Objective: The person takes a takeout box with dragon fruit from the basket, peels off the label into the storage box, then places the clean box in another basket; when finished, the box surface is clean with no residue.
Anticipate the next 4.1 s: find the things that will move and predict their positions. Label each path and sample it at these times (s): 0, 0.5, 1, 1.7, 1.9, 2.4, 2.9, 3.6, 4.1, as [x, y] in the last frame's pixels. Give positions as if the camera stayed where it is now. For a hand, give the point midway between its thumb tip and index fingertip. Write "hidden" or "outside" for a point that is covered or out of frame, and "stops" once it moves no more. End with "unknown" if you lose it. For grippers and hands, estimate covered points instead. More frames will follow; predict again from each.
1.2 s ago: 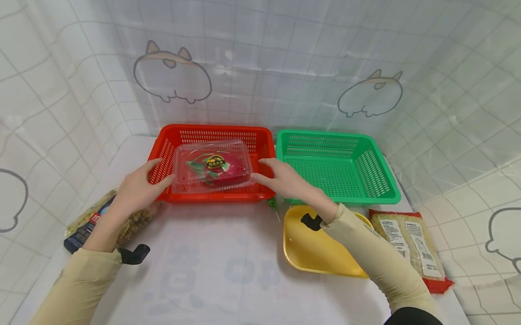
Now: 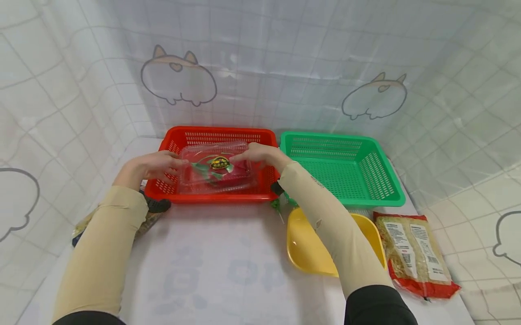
clear plastic takeout box with dragon fruit: [217, 168] [217, 167] [217, 167] [219, 167] [218, 166] [216, 163] [214, 161] [210, 160] [210, 168]
left hand: [178, 162] [178, 160] [178, 159] [178, 157] [177, 156] [175, 150] [171, 145] [163, 140] [160, 148]
right hand: [230, 155] [225, 160] [226, 162] [228, 159] [229, 157] [226, 156] [237, 147] [239, 145] [242, 152]

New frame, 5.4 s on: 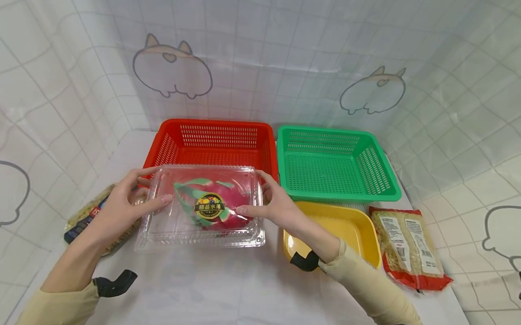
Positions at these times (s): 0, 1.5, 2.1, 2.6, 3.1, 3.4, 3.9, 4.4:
clear plastic takeout box with dragon fruit: [204, 206] [218, 234] stops
round black and yellow sticker label: [209, 207] [222, 235] stops
left hand: [152, 184] [174, 216] stops
right hand: [238, 189] [245, 218] [224, 233] [215, 230] stops

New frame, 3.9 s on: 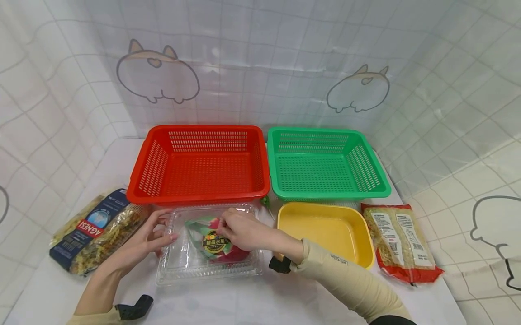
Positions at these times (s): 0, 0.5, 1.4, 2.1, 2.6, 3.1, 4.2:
round black and yellow sticker label: [214, 243] [213, 243] [215, 242] [216, 238] [240, 226] [276, 219] [290, 225]
right hand: [211, 234] [211, 235] [211, 236] [215, 233] [238, 220] [270, 215] [287, 226]

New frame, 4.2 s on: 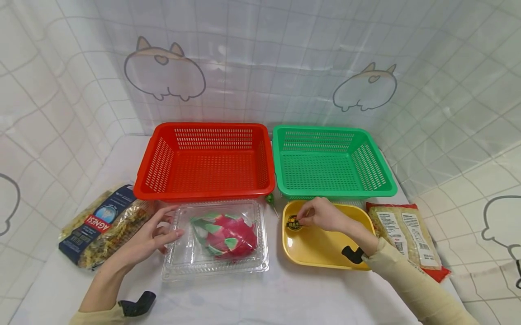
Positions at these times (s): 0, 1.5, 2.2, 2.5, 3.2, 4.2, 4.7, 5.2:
right hand: [292, 224] [293, 227] [290, 228] [296, 230] [306, 230] [254, 218] [242, 215] [242, 215]

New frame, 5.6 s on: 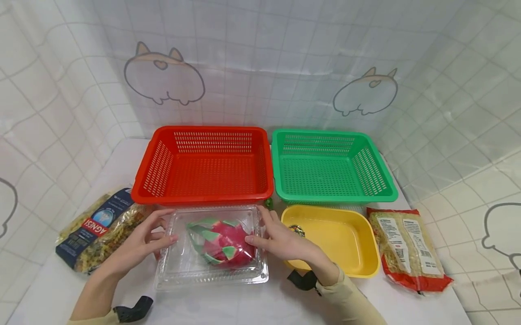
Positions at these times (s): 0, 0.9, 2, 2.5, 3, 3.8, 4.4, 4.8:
clear plastic takeout box with dragon fruit: [214, 244] [222, 239] [271, 204] [288, 194] [308, 189] [323, 183] [329, 170] [328, 164]
left hand: [166, 226] [171, 216] [221, 184] [241, 176] [261, 174] [276, 165] [282, 150] [283, 144]
right hand: [244, 222] [259, 216] [308, 188] [326, 179] [344, 176] [361, 171] [360, 157] [357, 151]

